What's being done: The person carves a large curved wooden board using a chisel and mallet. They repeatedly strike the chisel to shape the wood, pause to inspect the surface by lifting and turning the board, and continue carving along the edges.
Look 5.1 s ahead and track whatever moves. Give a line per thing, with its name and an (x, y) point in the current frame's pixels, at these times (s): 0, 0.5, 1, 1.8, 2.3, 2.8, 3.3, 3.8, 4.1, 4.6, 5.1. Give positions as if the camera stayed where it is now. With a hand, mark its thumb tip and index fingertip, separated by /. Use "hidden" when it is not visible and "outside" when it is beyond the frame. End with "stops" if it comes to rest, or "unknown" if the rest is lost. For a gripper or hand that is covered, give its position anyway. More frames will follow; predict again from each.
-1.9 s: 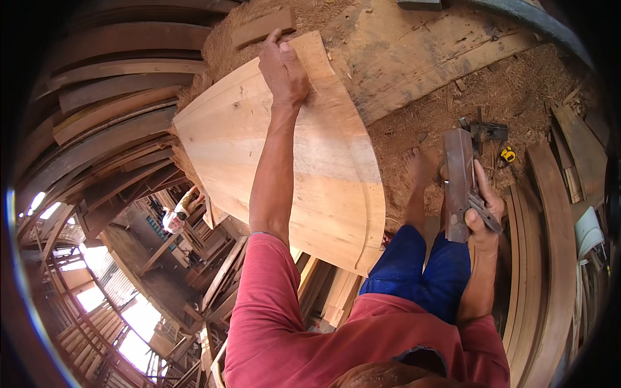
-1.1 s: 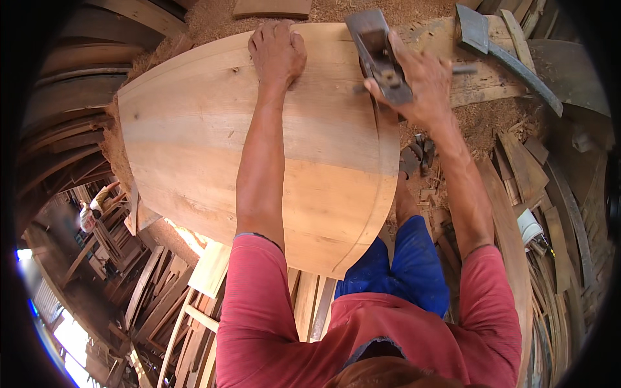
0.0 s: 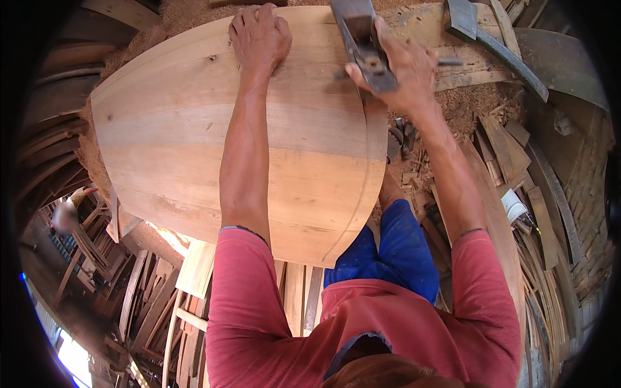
large curved wooden board: (252, 138) (251, 139) (249, 139) (250, 141) (213, 149) stops
dark wooden hand plane: (364, 44) (365, 32) (381, 110) (433, 222) (417, 205) (425, 193) (417, 186) (421, 184) (431, 181) (424, 177) (424, 177)
left hand: (277, 17)/(272, 4) (275, 18)/(270, 5) (272, 22)/(266, 9) (280, 23)/(262, 2) (270, 93)/(245, 67) (352, 148)/(349, 109) (349, 149)/(345, 108) (352, 150)/(344, 108) (355, 149)/(349, 109) (349, 149)/(353, 115) (343, 159)/(344, 130)
right hand: (353, 70)/(376, 21) (353, 61)/(382, 12) (369, 129)/(395, 75) (442, 217)/(429, 218) (421, 203)/(424, 204) (427, 190)/(431, 191) (415, 184)/(420, 184) (418, 184)/(424, 184) (426, 185)/(432, 181) (405, 189)/(405, 184) (385, 235)/(383, 236)

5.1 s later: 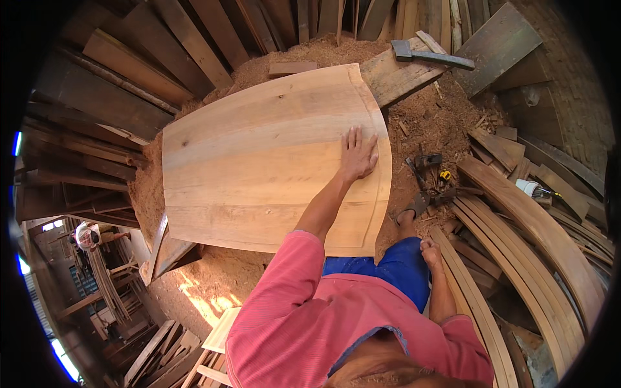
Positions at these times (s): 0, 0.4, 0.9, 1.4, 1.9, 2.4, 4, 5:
large curved wooden board: (277, 160) (277, 160) (277, 160) (277, 160) (278, 152) (298, 146) (171, 139) (187, 135)
left hand: (376, 156)/(373, 134) (345, 238)/(352, 220) (322, 221)/(305, 197) (321, 223)/(303, 196) (278, 106)/(269, 93) (279, 78)/(275, 80) (52, 177)/(59, 175) (73, 216)/(85, 213)
right hand: (422, 242)/(421, 246) (424, 266)/(421, 270) (415, 228)/(417, 230) (412, 190)/(412, 193) (405, 181)/(402, 182) (407, 190)/(409, 193) (370, 95)/(367, 94) (311, 35)/(319, 21)

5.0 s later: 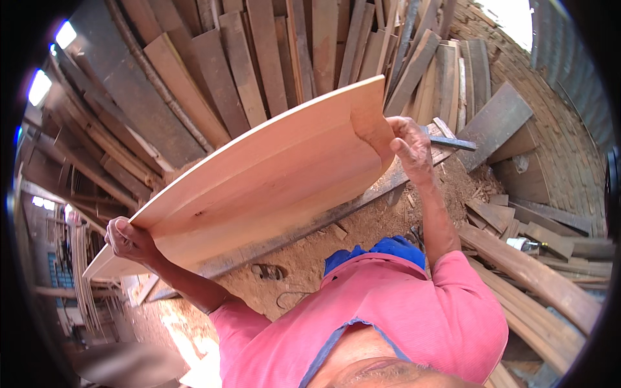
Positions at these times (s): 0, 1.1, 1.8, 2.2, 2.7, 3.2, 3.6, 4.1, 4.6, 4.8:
large curved wooden board: (262, 184) (297, 255) (272, 258) (262, 272) (269, 281) (267, 253) (277, 255) (298, 273) (288, 258) (285, 254)
left hand: (117, 220)/(128, 223) (178, 281)/(172, 255) (158, 278)/(156, 260) (149, 315)/(151, 294) (148, 307)/(149, 284) (158, 248)/(161, 229) (170, 271)/(168, 247) (187, 322)/(176, 287) (183, 294)/(176, 267) (180, 283)/(177, 258)
right hand: (392, 139)/(387, 125) (385, 199)/(375, 191) (413, 233)/(415, 234) (410, 229)/(411, 230) (373, 205)/(367, 196) (375, 200)/(372, 197) (406, 180)/(395, 164) (401, 213)/(391, 196) (397, 215)/(392, 199) (402, 212)/(399, 193)

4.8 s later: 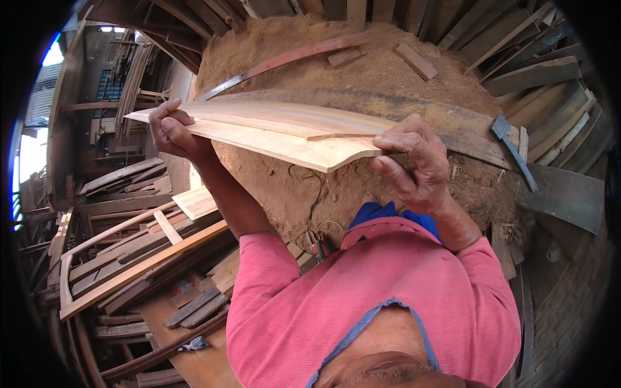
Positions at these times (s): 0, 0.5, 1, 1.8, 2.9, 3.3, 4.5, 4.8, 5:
large curved wooden board: (277, 129) (265, 125) (272, 116) (273, 143) (275, 138) (272, 111) (266, 74) (269, 67) (270, 64)
left hand: (165, 119)/(178, 101) (170, 106)/(182, 90) (172, 96)/(184, 82) (167, 143)/(177, 120) (167, 135)/(177, 113) (174, 89)/(184, 76) (209, 5)/(217, 9) stops
right hand: (373, 162)/(378, 143) (379, 147)/(383, 134) (380, 137)/(387, 125) (376, 169)/(393, 156) (372, 166)/(390, 151) (377, 129)/(390, 123) (415, 67)/(415, 64) stops

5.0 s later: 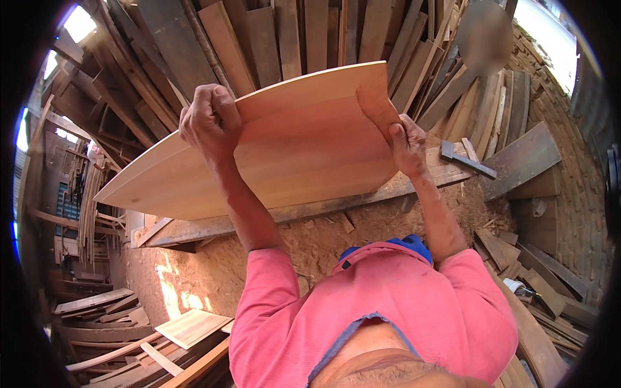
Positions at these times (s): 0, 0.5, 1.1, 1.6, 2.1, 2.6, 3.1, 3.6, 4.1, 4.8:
large curved wooden board: (277, 150) (300, 164) (307, 188) (317, 227) (316, 230) (317, 223) (320, 213) (314, 210) (309, 199) (294, 153)
left hand: (218, 89)/(222, 93) (194, 148)/(201, 141) (189, 185)/(195, 174) (199, 264)/(199, 240) (200, 269)/(196, 245) (192, 255)/(191, 234) (188, 230)/(190, 209) (189, 222)/(191, 204) (189, 196)/(193, 183) (204, 111)/(211, 110)
right hand: (392, 125)/(386, 124) (394, 163)/(389, 156) (393, 187)/(393, 176) (399, 223)/(402, 208) (400, 223)/(402, 210) (400, 220)/(401, 204) (394, 212)/(399, 195) (393, 207)/(398, 193) (391, 195)/(396, 186) (389, 147)/(389, 138)

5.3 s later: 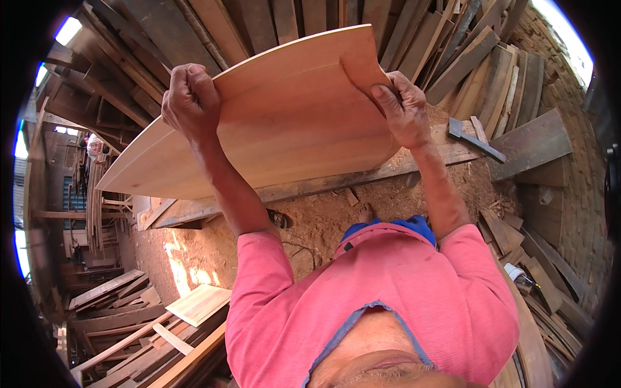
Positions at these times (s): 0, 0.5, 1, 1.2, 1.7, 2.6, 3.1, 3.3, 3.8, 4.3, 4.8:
large curved wooden board: (272, 126) (278, 121) (291, 151) (298, 179) (306, 219) (302, 226) (296, 226) (296, 224) (290, 208) (277, 185) (268, 163)
left hand: (194, 67)/(202, 72) (200, 54)/(206, 58) (171, 133)/(182, 126) (169, 179)/(178, 164) (178, 247)/(179, 223) (188, 256)/(185, 234) (189, 253)/(187, 232) (188, 250)/(186, 228) (182, 220)/(184, 200) (175, 164)/(184, 152) (181, 112)/(189, 108)
right hand: (373, 85)/(376, 86) (385, 104)/(387, 101) (394, 151)/(396, 149) (396, 170)/(398, 167) (396, 193)/(401, 182) (399, 193)/(403, 184) (401, 191)/(403, 183) (400, 190)/(403, 182) (396, 185)/(402, 177) (376, 167)/(382, 151) (426, 60)/(415, 66)

